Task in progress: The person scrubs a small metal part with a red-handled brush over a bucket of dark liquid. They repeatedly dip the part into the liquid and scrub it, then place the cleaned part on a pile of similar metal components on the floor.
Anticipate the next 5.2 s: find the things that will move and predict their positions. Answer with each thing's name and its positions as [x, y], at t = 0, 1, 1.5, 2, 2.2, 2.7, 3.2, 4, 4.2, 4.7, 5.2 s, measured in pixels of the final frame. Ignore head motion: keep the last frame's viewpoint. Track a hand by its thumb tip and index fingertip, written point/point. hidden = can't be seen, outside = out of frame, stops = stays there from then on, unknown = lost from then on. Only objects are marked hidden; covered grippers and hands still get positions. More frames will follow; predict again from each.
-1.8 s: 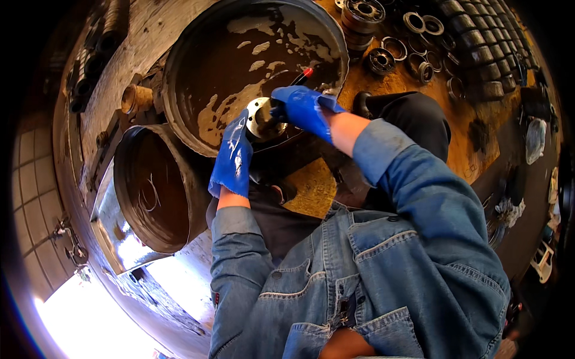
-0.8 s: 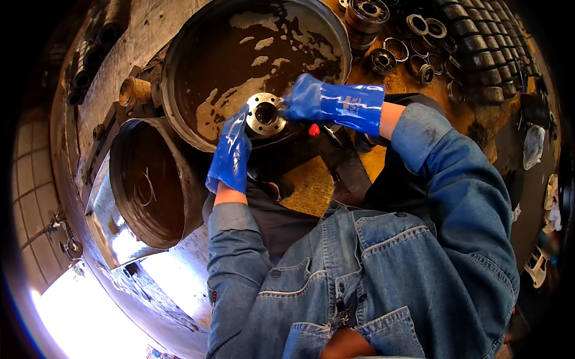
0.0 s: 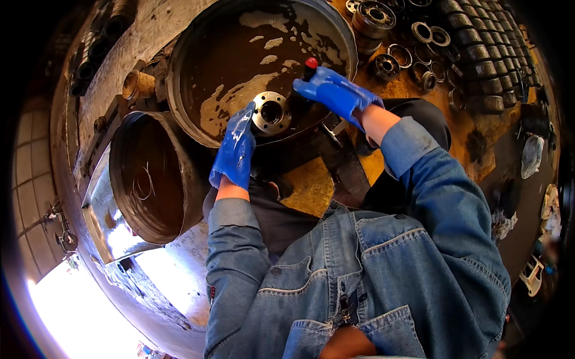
red-tipped black-handled brush: [306, 84] [274, 86] [285, 91] [286, 102] [295, 91] [299, 59] [304, 61] [297, 80] [289, 85] [274, 79] [303, 121]
round metal hub with holes: [270, 112] [270, 117] [268, 115] [270, 111] [270, 113] [274, 114] [264, 99] [248, 105] [246, 108] [266, 111] [270, 111]
left hand: [249, 119]/[243, 104] [243, 129]/[237, 104] [245, 128]/[239, 101] [255, 127]/[245, 107] [256, 127]/[247, 108] [273, 122]/[268, 102] [272, 112]/[257, 94] [228, 94]/[238, 91] [230, 95]/[240, 97] [239, 99]/[250, 100] [247, 90]/[257, 88]
right hand: [294, 87]/[305, 91] [265, 84]/[272, 91] [275, 89]/[278, 91] [280, 105]/[288, 109] [288, 92]/[295, 91] [288, 61]/[296, 71] [297, 59]/[301, 68] [274, 75]/[279, 85] [277, 80]/[281, 90] [264, 88]/[270, 83] [307, 126]/[302, 121]

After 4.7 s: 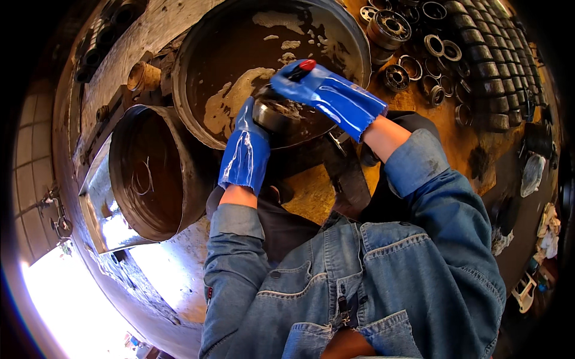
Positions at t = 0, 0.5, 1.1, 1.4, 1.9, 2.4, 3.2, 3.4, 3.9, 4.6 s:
red-tipped black-handled brush: [286, 83] [312, 128] [304, 83] [303, 94] [304, 102] [312, 79] [300, 88] [318, 89] [303, 109] [306, 103]
round metal hub with holes: [274, 113] [278, 114] [290, 114] [281, 117] [277, 112] [278, 116] stops
left hand: [247, 99]/[259, 100] [257, 91]/[267, 89] [292, 130]/[284, 100] [277, 126]/[268, 93] [281, 120]/[271, 105] [277, 119]/[276, 106] [272, 117]/[271, 105] [264, 117]/[261, 104] [252, 115]/[255, 105] [260, 110]/[260, 105]
right hand: [275, 90]/[281, 86] [315, 133]/[311, 128] [296, 83]/[303, 88] [294, 97]/[302, 98] [296, 104]/[302, 112] [303, 81]/[310, 90] [295, 83]/[300, 90] [305, 84]/[313, 95] [294, 112]/[301, 113] [296, 101]/[307, 106]

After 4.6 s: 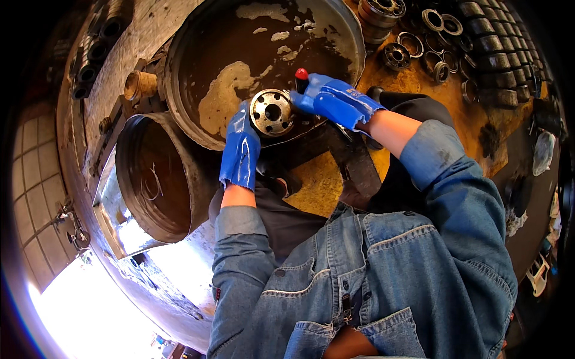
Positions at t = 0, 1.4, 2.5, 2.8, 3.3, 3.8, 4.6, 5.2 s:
red-tipped black-handled brush: [301, 92] [301, 119] [282, 99] [299, 71] [306, 86] [327, 71] [345, 30] [345, 30]
round metal hub with holes: [272, 112] [274, 109] [277, 109] [277, 109] [276, 109] [273, 102] [250, 84] [250, 74]
left hand: [255, 105]/[255, 99] [252, 96]/[261, 100] [241, 97]/[258, 95] [239, 99]/[257, 96] [253, 100]/[261, 95] [271, 97]/[265, 93] [241, 87]/[238, 79] [236, 81]/[233, 77]
right hand: [290, 93]/[303, 96] [285, 121]/[280, 111] [268, 97]/[277, 105] [287, 73]/[295, 79] [292, 89]/[305, 89] [315, 63]/[333, 64] [271, 92]/[281, 111] [260, 80]/[253, 86]

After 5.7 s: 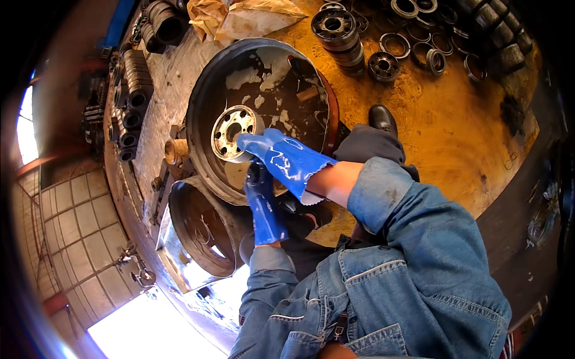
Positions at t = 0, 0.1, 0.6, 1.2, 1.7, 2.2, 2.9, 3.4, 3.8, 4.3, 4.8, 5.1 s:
red-tipped black-handled brush: [300, 81] [300, 81] [300, 81] [300, 81] [300, 81] [300, 81] [300, 81] [300, 81] [300, 81] [300, 81] [314, 77] [317, 74]
round metal hub with holes: [236, 133] [237, 129] [245, 121] [250, 123] [250, 126] [282, 46] [396, 74] [391, 68] [387, 65] [384, 61] stops
left hand: [260, 164]/[262, 159] [274, 163]/[277, 158] [287, 166]/[279, 163] [284, 163]/[280, 164] [283, 163]/[278, 163] [285, 161]/[277, 163] [288, 173]/[277, 172] [288, 177]/[277, 176] [290, 177]/[278, 176] [292, 164]/[284, 162] [300, 161]/[290, 154] [305, 155]/[297, 151]
right hand: [247, 157]/[241, 149] [251, 155]/[244, 145] [265, 149]/[252, 133] [267, 143]/[252, 134] [261, 144]/[251, 140] [303, 55]/[297, 66] [402, 79]/[397, 81] [398, 76]/[395, 81] [395, 73]/[395, 76] [341, 34]/[345, 42] [292, 64]/[300, 57] [299, 65]/[307, 64]

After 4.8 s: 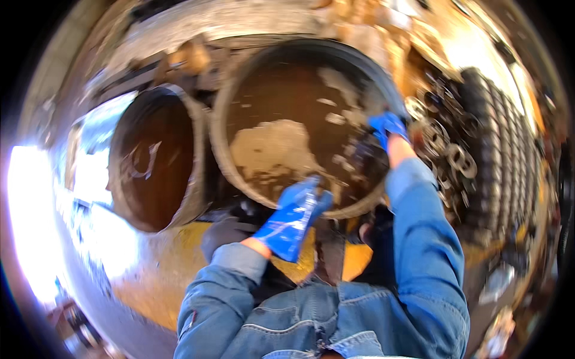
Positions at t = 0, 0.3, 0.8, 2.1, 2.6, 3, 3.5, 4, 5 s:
red-tipped black-handled brush: [376, 142] [381, 142] [351, 182] [320, 203] [320, 204] [320, 204] [316, 203] [314, 203] [341, 169]
left hand: [329, 196]/[320, 181] [334, 195]/[325, 182] [320, 188]/[320, 176] [343, 119]/[358, 103] [343, 114]/[348, 92] [358, 115]/[371, 111] [355, 110]/[368, 109] [352, 123]/[366, 105] [316, 174]/[314, 158]
right hand: [376, 117]/[381, 118] [378, 123]/[380, 128] [348, 182]/[351, 179] [329, 211]/[326, 206] [329, 212]/[325, 206] [330, 212]/[326, 207] [325, 212]/[320, 204] [326, 211]/[322, 203] [342, 176]/[344, 174]

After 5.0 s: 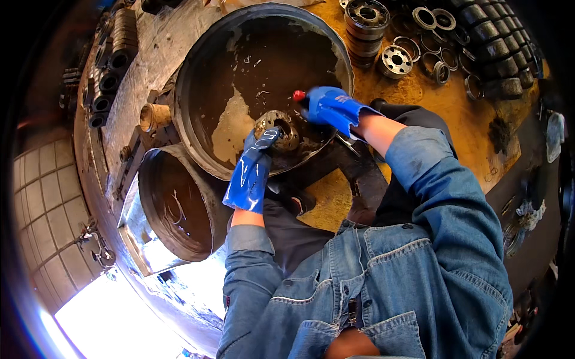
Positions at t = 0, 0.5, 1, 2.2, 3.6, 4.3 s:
red-tipped black-handled brush: [305, 108] [275, 122] [278, 114] [305, 121] [295, 116] [305, 116]
round metal hub with holes: [276, 131] [278, 144] [277, 143] [277, 140] stops
left hand: [280, 130]/[274, 118] [275, 140]/[272, 127] [275, 144]/[273, 129] [254, 131]/[263, 127] [260, 130]/[267, 127] [259, 129]/[266, 129]
right hand: [306, 113]/[312, 109] [263, 120]/[269, 122] [269, 115]/[278, 122] [303, 127]/[307, 121] [286, 124]/[284, 127] [304, 118]/[306, 113]

